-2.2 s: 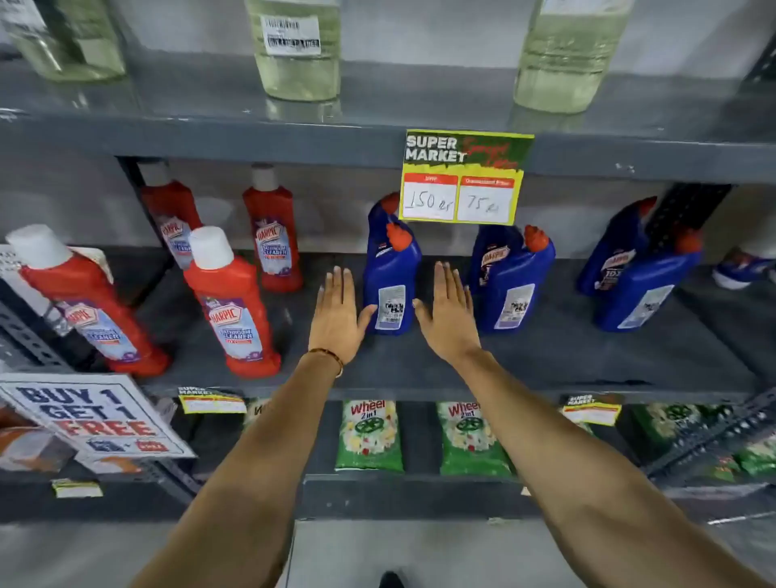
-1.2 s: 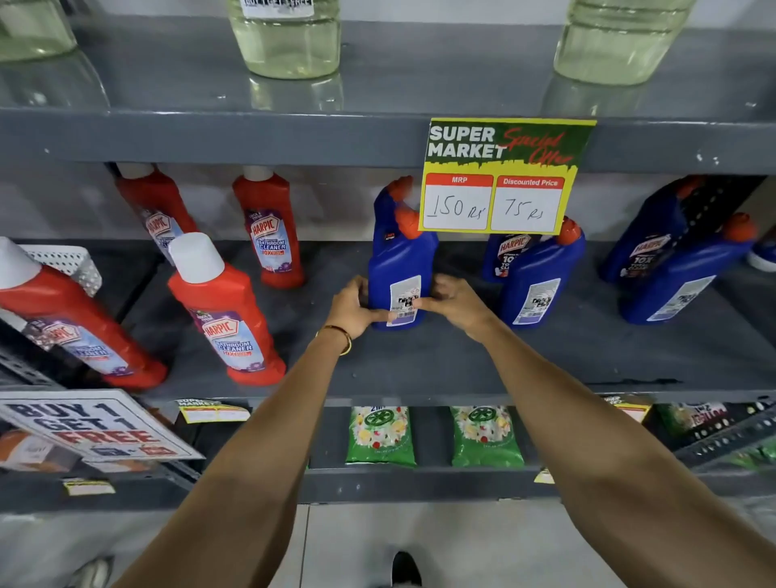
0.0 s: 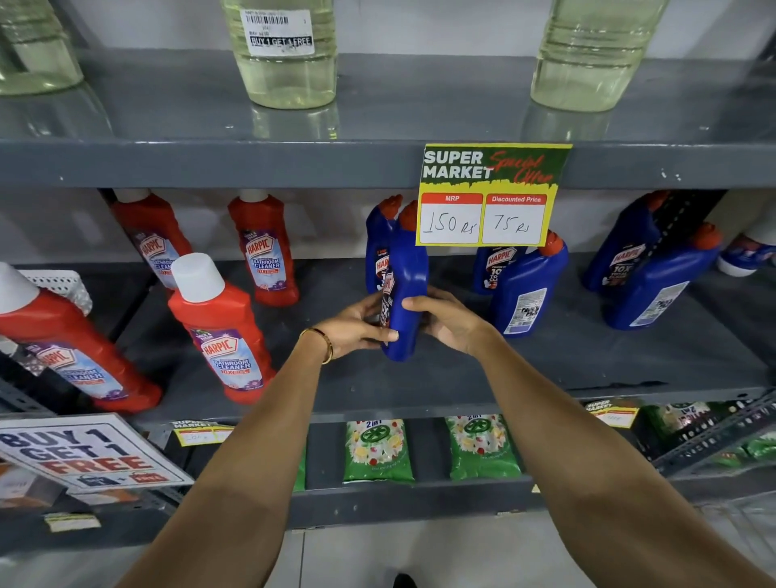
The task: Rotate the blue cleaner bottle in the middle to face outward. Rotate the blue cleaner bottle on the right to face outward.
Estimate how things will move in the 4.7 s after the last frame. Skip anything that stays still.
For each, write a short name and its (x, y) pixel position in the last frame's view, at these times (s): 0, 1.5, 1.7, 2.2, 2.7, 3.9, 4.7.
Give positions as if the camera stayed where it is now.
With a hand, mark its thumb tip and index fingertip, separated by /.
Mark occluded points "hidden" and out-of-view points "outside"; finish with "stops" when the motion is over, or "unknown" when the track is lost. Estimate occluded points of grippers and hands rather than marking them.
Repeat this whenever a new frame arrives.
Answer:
blue Harpic cleaner bottle: (405, 289) (394, 300) stops
blue Harpic cleaner bottle: (527, 289) (527, 289) (527, 289) (527, 289) (527, 287) (552, 282) (539, 282)
left hand: (397, 340)/(399, 300) (395, 331)/(374, 325) (400, 341)/(380, 338) (486, 327)/(458, 313) (525, 321)/(497, 300) (553, 308)/(532, 282) (541, 311)/(517, 292)
right hand: (399, 307)/(392, 289) (418, 311)/(434, 290) (455, 313)/(480, 303) (540, 310)/(564, 305) (542, 307)/(536, 296) (560, 279)/(550, 266) (553, 282)/(552, 276)

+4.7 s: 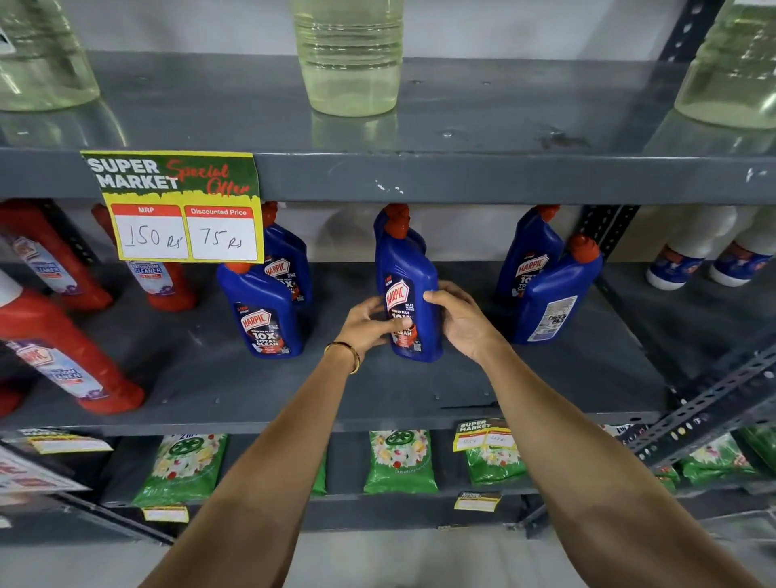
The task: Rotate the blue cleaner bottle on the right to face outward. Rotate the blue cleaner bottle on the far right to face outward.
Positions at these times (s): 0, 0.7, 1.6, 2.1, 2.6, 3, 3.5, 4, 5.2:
blue Harpic cleaner bottle: (558, 295) (558, 295) (558, 295) (551, 293) (554, 297) (566, 277) (586, 276) (568, 282) (556, 295)
left hand: (411, 324)/(399, 303) (411, 333)/(384, 314) (455, 354)/(433, 346) (549, 316)/(521, 298) (554, 319)/(530, 301) (574, 301)/(545, 286) (573, 297)/(565, 283) (561, 301)/(563, 307) (559, 330)/(531, 314)
right hand: (420, 294)/(420, 288) (423, 309)/(420, 290) (525, 331)/(553, 326) (568, 313)/(584, 297) (569, 306)/(562, 293) (570, 323)/(574, 284) (562, 327)/(578, 275) (563, 331)/(569, 296) (575, 335)/(568, 299)

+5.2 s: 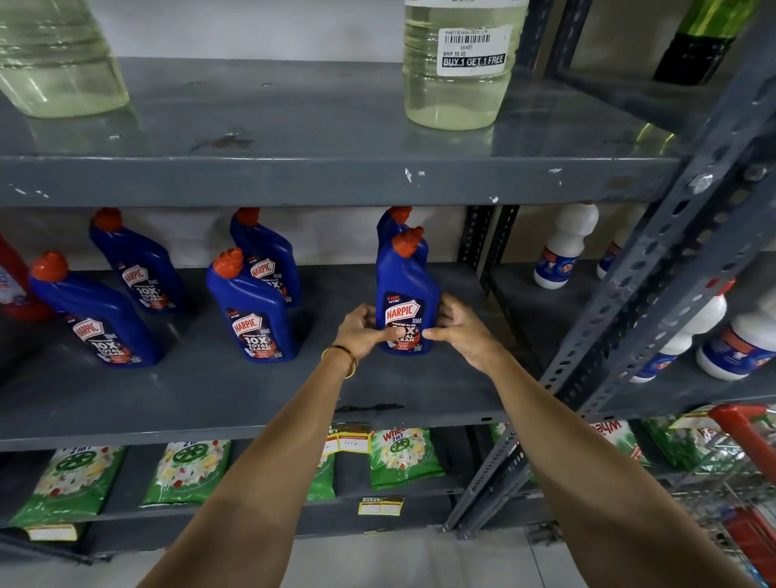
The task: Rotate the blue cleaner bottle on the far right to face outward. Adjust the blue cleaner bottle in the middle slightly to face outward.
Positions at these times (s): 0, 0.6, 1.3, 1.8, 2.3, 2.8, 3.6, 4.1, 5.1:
blue Harpic cleaner bottle: (406, 297) (410, 305) (410, 307) (415, 339) (416, 345) (415, 346) (415, 353) stops
left hand: (405, 332)/(386, 317) (410, 338)/(389, 325) (404, 350)/(389, 339) (406, 388)/(388, 368) (408, 393)/(386, 376) (408, 394)/(386, 374) (315, 402)/(297, 376) (230, 390)/(220, 366) (239, 364)/(233, 352)
right hand: (420, 337)/(420, 301) (426, 342)/(425, 310) (411, 357)/(418, 335) (416, 394)/(425, 368) (418, 399)/(425, 372) (419, 400)/(425, 372) (403, 409)/(426, 396) (286, 389)/(323, 375) (264, 366)/(277, 351)

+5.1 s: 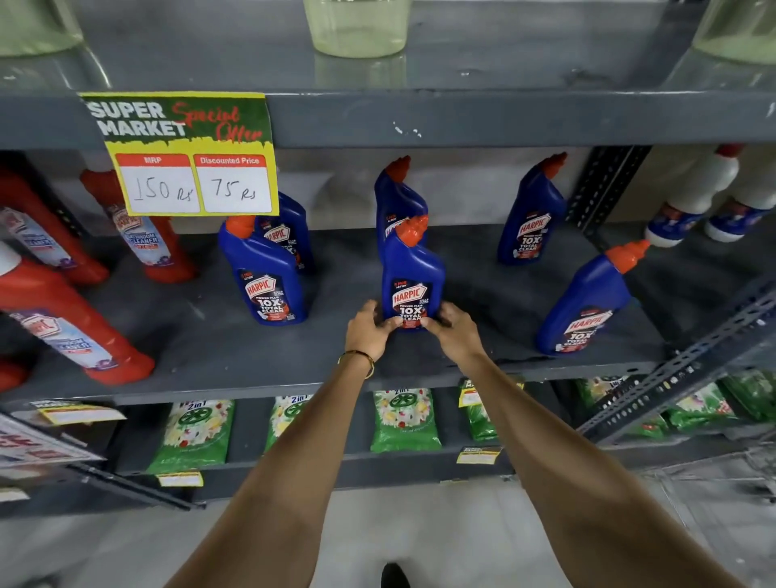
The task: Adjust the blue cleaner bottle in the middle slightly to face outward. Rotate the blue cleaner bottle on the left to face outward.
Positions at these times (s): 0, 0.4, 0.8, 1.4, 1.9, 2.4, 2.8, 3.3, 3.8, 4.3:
blue Harpic cleaner bottle: (264, 276) (264, 276) (264, 276) (264, 276) (264, 276) (264, 276) (264, 276) (267, 270) (263, 294) (256, 314)
blue Harpic cleaner bottle: (412, 279) (417, 304) (419, 309) stops
left hand: (401, 318)/(387, 308) (405, 345)/(389, 331) (407, 351)/(389, 337) (407, 350)/(389, 336) (375, 350)/(356, 331) (273, 362)/(263, 344) (250, 336)/(237, 321) (262, 313)/(257, 302) (257, 336)/(249, 321) (250, 357)/(242, 347)
right hand: (421, 321)/(425, 307) (427, 348)/(434, 342) (426, 352)/(435, 347) (428, 352)/(435, 346) (425, 356)/(447, 339) (365, 375)/(374, 391) (316, 334)/(347, 328) (276, 306)/(289, 303) (274, 331)/(290, 326) (271, 351)/(288, 350)

